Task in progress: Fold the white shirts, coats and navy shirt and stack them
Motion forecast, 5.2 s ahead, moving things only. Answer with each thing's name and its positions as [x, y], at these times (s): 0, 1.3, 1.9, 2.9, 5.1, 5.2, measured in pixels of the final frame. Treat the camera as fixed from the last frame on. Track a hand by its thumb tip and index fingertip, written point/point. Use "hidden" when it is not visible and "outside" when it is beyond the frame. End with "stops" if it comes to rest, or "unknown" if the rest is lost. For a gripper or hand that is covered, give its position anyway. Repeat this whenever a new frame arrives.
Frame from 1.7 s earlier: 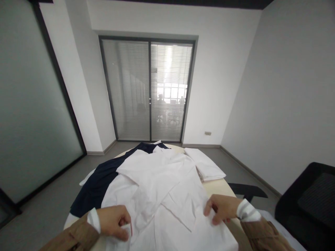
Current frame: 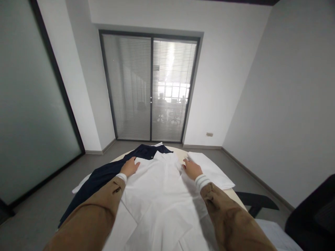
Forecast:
white long-sleeved shirt: [160, 202] [157, 194] [160, 197] [158, 203] stops
left hand: [139, 163]/[136, 158] [140, 158]/[136, 150] [156, 192]/[152, 189] unknown
right hand: [184, 165]/[184, 162] [179, 165]/[174, 159] [187, 168]/[186, 165] [179, 187]/[179, 177] unknown

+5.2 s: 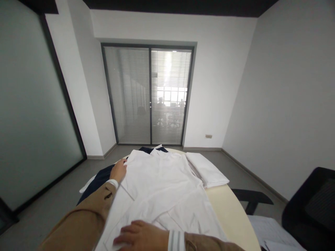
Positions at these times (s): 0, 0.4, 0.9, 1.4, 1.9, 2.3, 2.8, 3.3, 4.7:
left hand: [126, 165]/[127, 161] [136, 166]/[135, 165] [142, 201]/[140, 195] [140, 198]/[137, 197] [131, 216]/[132, 205] [129, 217]/[129, 205] [128, 217]/[128, 205] [127, 176]/[125, 169] [127, 174]/[125, 176]

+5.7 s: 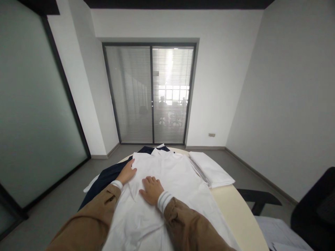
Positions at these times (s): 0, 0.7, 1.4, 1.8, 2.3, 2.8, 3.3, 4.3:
white long-sleeved shirt: [165, 192] [167, 181] [157, 192] [160, 197] [164, 200] [167, 201] [168, 203] [166, 190]
left hand: [135, 169]/[135, 159] [139, 171]/[140, 158] [148, 173]/[153, 165] [145, 198]/[143, 188] [152, 219]/[152, 207] [162, 227]/[160, 215] [148, 191]/[149, 183] [147, 165]/[149, 162]
right hand: [140, 192]/[142, 182] [143, 171]/[145, 160] [155, 159]/[153, 162] unknown

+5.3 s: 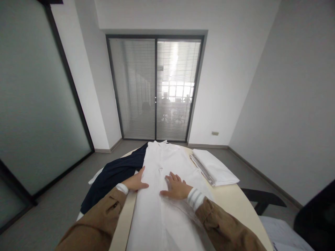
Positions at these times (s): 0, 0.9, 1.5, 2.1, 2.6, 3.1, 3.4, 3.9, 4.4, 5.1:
white long-sleeved shirt: [170, 185] [170, 192] [171, 193] [171, 193] [172, 192] [173, 192] [172, 190] [173, 187] [172, 193] [172, 192]
left hand: [147, 185]/[146, 165] [146, 180]/[147, 175] [146, 183]/[147, 175] [152, 201]/[156, 187] [146, 210]/[141, 186] [142, 231]/[144, 184] [144, 201]/[146, 186] [150, 211]/[149, 182] [130, 239]/[141, 226] [157, 236]/[158, 233]
right hand: [161, 194]/[166, 177] [148, 247]/outside outside outside/[167, 250] [205, 205]/[217, 208] [207, 203]/[201, 185] [208, 199]/[204, 176] [206, 186]/[205, 189] [224, 231]/[224, 225] [207, 197]/[209, 195]

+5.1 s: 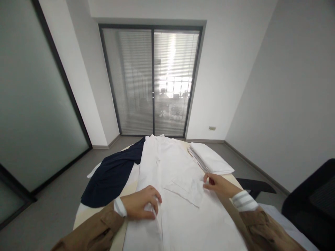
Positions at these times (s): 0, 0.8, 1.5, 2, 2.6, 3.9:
white long-sleeved shirt: [170, 181] [171, 182] [174, 184] [170, 184] [161, 182] [163, 184]
left hand: [157, 220]/[157, 218] [165, 239]/[171, 220] [173, 189]/[174, 175] [169, 180]/[171, 174] [164, 175]/[167, 178] [163, 187]/[167, 178]
right hand: [204, 185]/[205, 184] [204, 187]/[201, 183] [206, 184]/[210, 187] [179, 175]/[183, 176] [167, 208]/[166, 191] outside

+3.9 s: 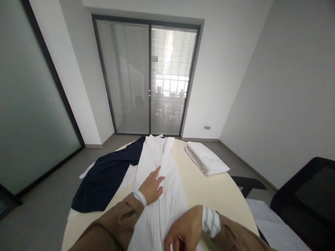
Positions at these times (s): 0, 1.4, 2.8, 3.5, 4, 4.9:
white long-sleeved shirt: [161, 184] [159, 179] stops
left hand: [160, 187]/[165, 178] outside/[206, 250] [187, 217]/[188, 209] [168, 213]/[164, 210] [159, 182]/[163, 185] [161, 190]/[167, 184]
right hand: outside [174, 170]/[176, 175] [174, 176]/[177, 174] [179, 185]/[183, 178] [170, 213]/[162, 211] [169, 200]/[163, 195]

